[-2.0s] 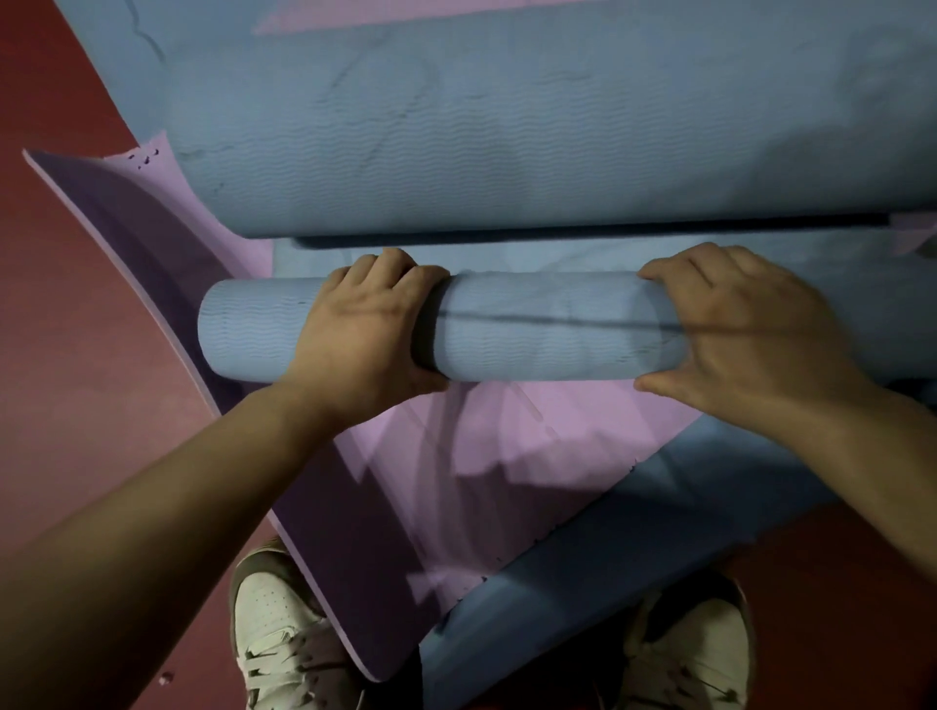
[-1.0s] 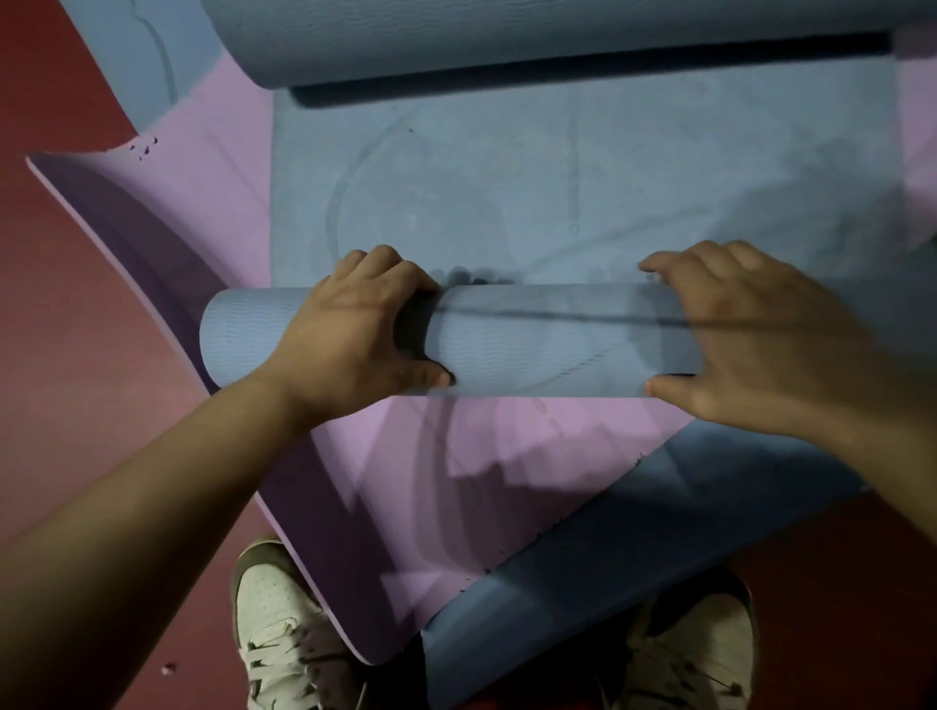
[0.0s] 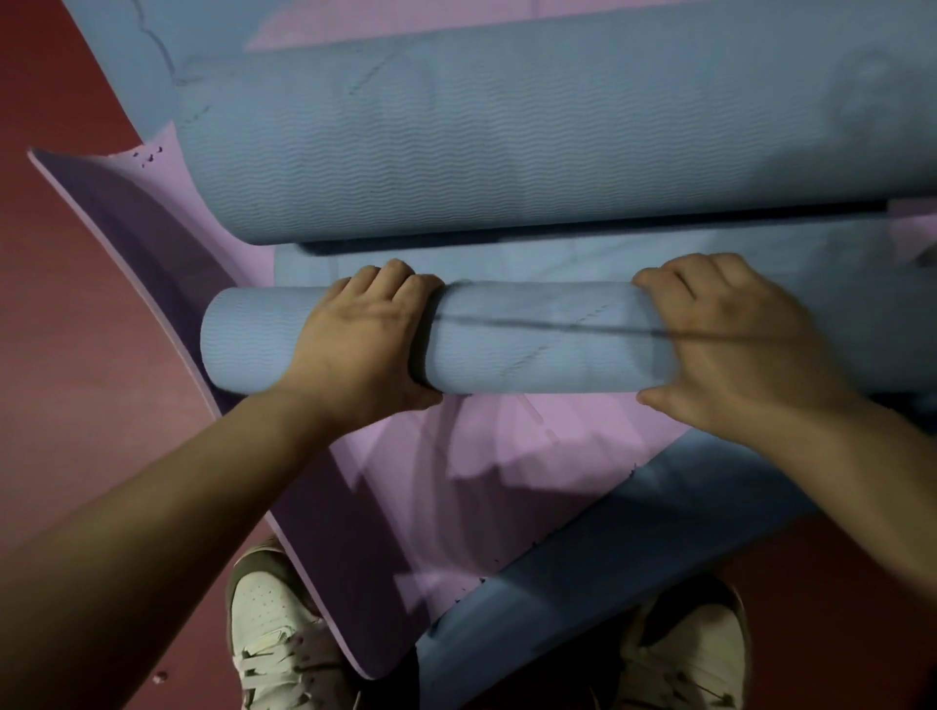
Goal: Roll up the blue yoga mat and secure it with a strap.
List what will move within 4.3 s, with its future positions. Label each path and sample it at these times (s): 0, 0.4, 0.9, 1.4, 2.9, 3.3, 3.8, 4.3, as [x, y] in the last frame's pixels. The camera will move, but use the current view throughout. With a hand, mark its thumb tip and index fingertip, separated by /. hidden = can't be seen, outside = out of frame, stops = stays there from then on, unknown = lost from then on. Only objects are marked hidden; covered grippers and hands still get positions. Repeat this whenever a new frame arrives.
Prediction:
light blue yoga mat: [564, 334] [566, 383] [560, 364] [563, 356] [550, 342] [557, 317] [560, 310] [556, 379]
left hand: [440, 398]/[430, 292] [448, 449]/[425, 339] [451, 419]/[426, 315] [451, 403]/[424, 309] [434, 346]/[381, 216] [442, 403]/[410, 273] [419, 374]/[407, 263] [435, 444]/[423, 324]
right hand: [654, 406]/[653, 299] [649, 461]/[632, 343] [648, 415]/[636, 304] [651, 409]/[630, 297] [627, 377]/[637, 214] [627, 331]/[648, 267] [648, 389]/[655, 270] [596, 426]/[577, 289]

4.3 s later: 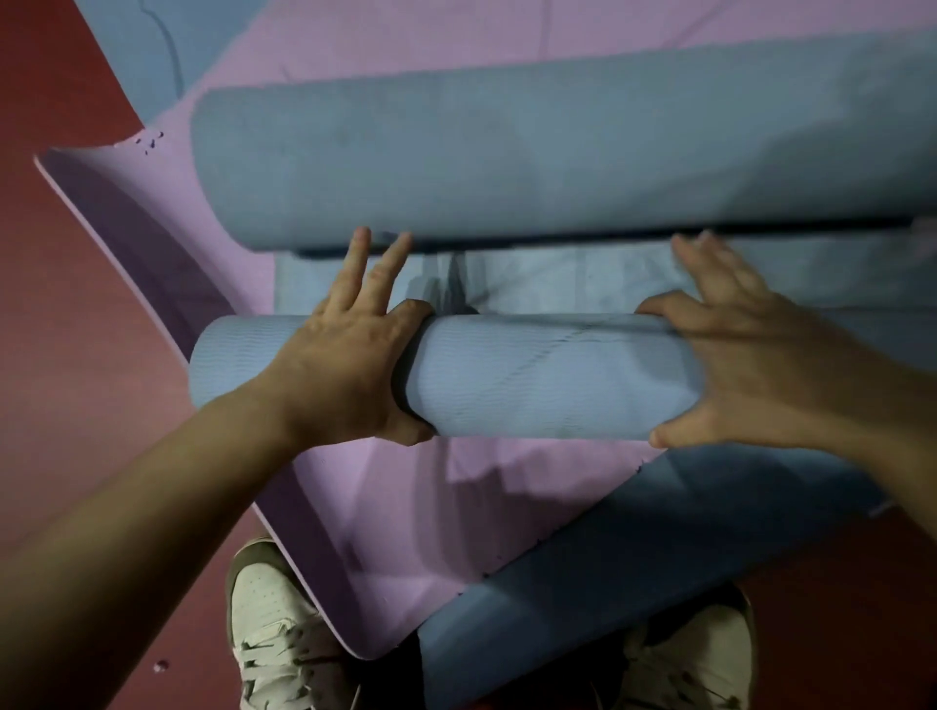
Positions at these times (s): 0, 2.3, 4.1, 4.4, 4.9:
light blue yoga mat: [564, 372] [560, 374] [562, 365] [567, 344] [567, 316]
left hand: [439, 437]/[428, 314] [448, 434]/[428, 296] [452, 429]/[448, 267] [453, 378]/[444, 235] [459, 387]/[447, 252]
right hand: [606, 421]/[587, 280] [655, 457]/[632, 288] [650, 443]/[627, 253] [667, 403]/[637, 205] [659, 410]/[664, 262]

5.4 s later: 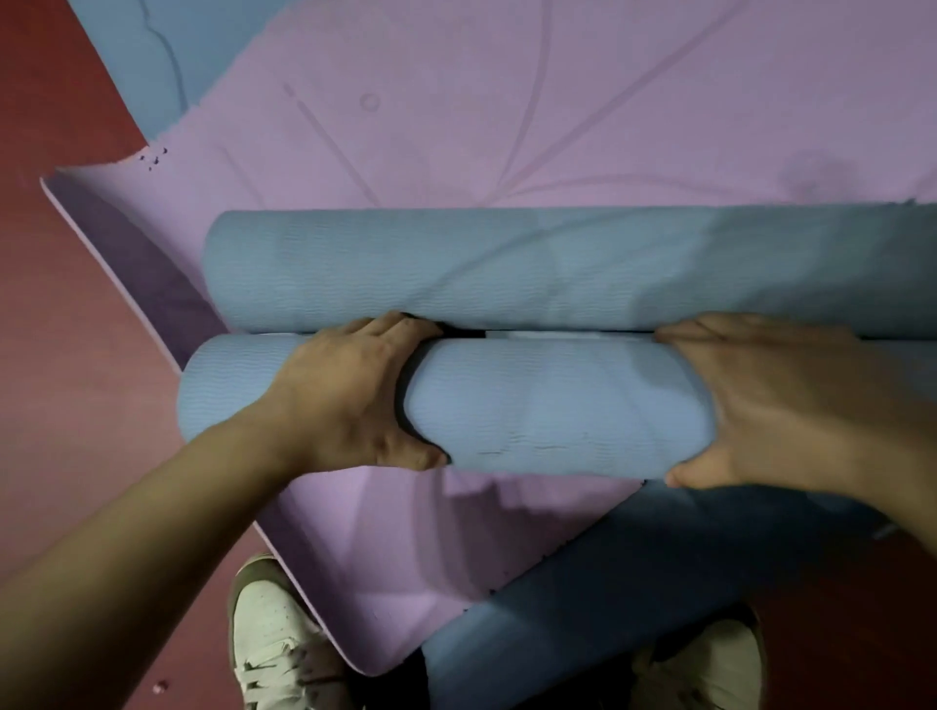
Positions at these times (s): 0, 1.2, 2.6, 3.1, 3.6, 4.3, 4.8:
light blue yoga mat: [564, 398] [574, 323] [571, 312] [575, 293] [569, 380] [572, 301] [576, 285]
left hand: [450, 466]/[451, 337] [476, 385]/[441, 254] [496, 374]/[445, 248] [481, 359]/[467, 231] [479, 424]/[465, 299] [471, 238]/[438, 227] [492, 350]/[447, 223]
right hand: [650, 517]/[632, 380] [664, 371]/[670, 258] [659, 301]/[677, 201] [651, 375]/[678, 241] [668, 466]/[639, 264] [661, 264]/[675, 211] [655, 389]/[680, 229]

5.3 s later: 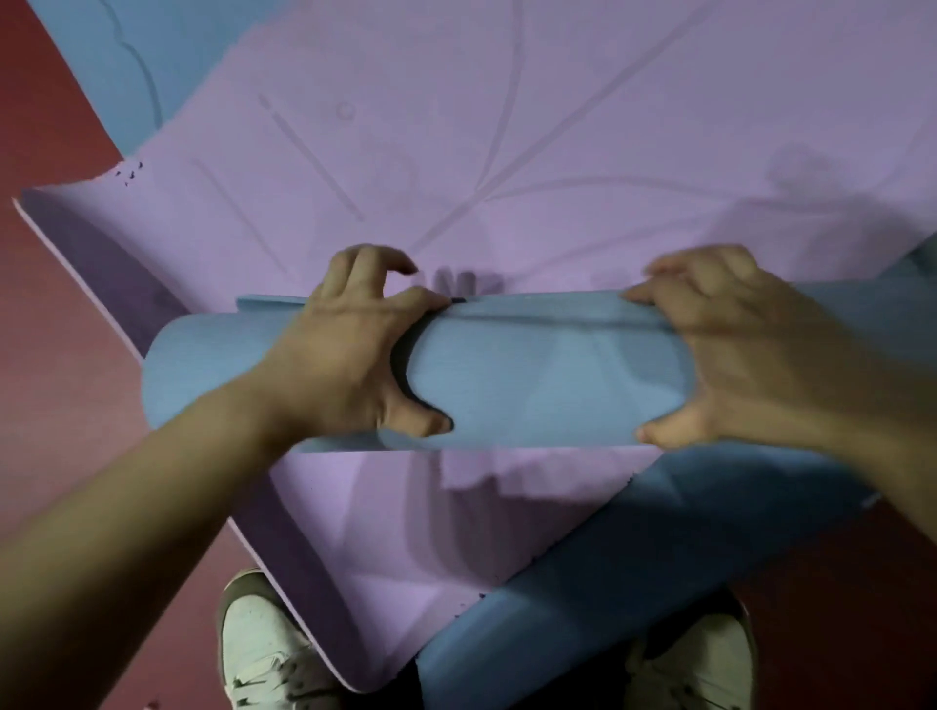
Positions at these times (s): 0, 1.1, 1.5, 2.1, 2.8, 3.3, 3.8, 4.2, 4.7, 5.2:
light blue yoga mat: [549, 369] [577, 383] [826, 358] hidden hidden hidden hidden hidden hidden hidden
black loop strap: hidden outside outside outside outside outside outside outside [907, 647] outside
left hand: [448, 431]/[448, 305] [578, 445]/[592, 304] [652, 593]/[637, 256] unknown
right hand: [649, 451]/[635, 310] [691, 478]/[665, 516] [893, 539]/[859, 384] unknown

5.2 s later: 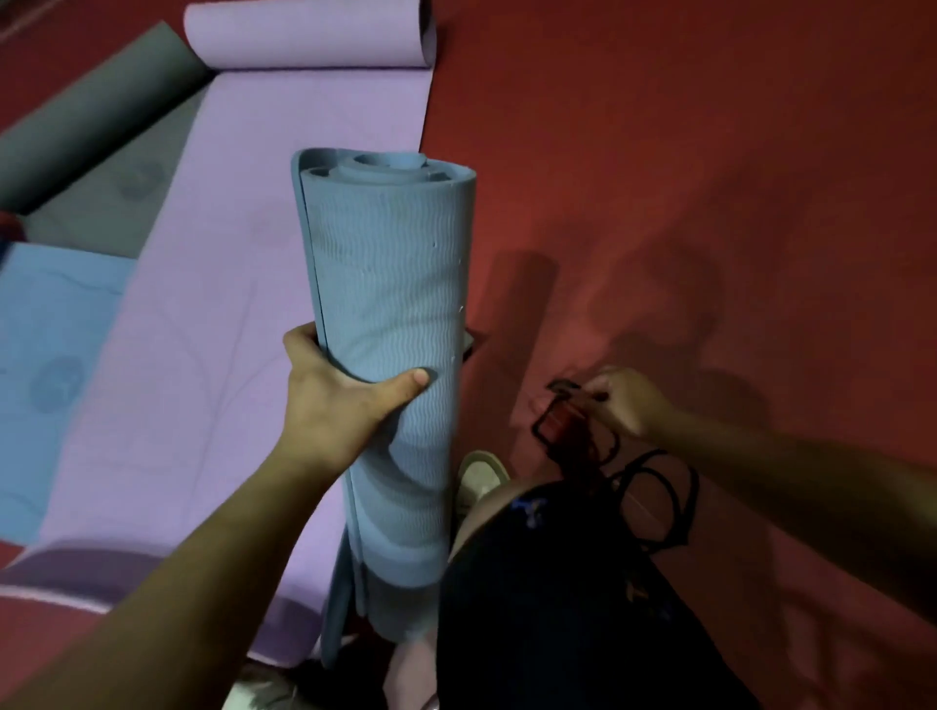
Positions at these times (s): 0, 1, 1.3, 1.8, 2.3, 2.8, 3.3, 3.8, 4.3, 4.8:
light blue yoga mat: [398, 403] outside outside hidden outside outside outside outside outside outside
black loop strap: [571, 422] outside outside outside outside outside outside outside outside outside
left hand: [424, 374]/[336, 331] outside outside unknown

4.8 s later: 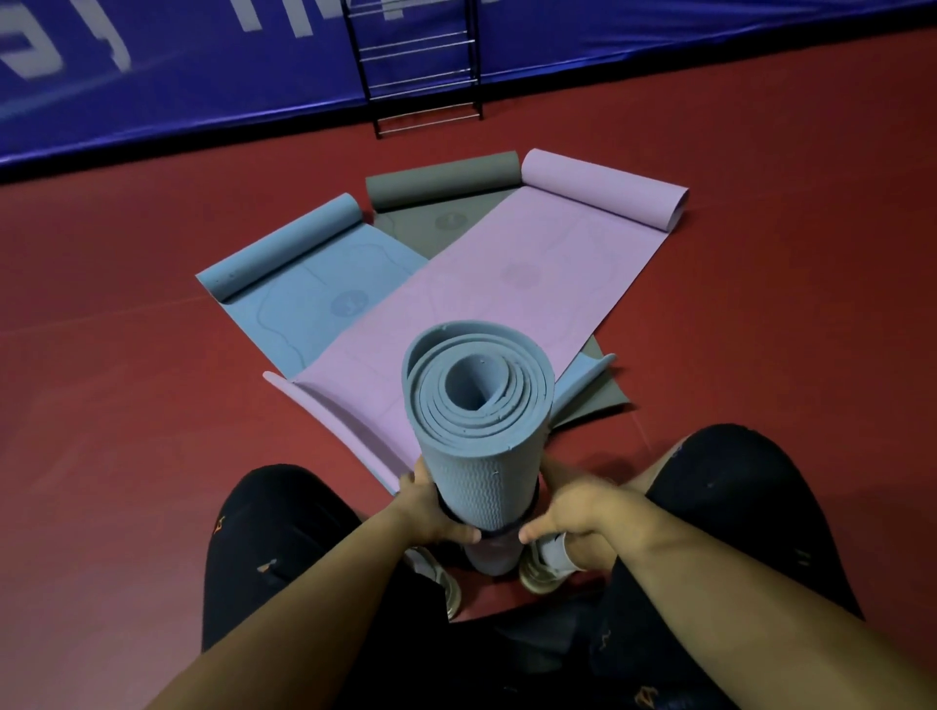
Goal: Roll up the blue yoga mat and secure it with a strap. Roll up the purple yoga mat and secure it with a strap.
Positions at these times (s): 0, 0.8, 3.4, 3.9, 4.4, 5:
light blue yoga mat: [483, 461] [490, 425] [742, 617] hidden hidden hidden
black loop strap: [495, 531] [497, 492] [787, 673] hidden hidden hidden
purple yoga mat: [476, 293] [476, 293] [476, 293] [476, 293] [406, 324] [393, 368]
left hand: [482, 541]/[441, 451] [497, 482]/[453, 402] [669, 453]/[649, 425] [355, 382]/[368, 381] [340, 465]/[350, 437] [355, 458]/[360, 449]
right hand: [518, 525]/[521, 446] [499, 492]/[512, 418] unknown

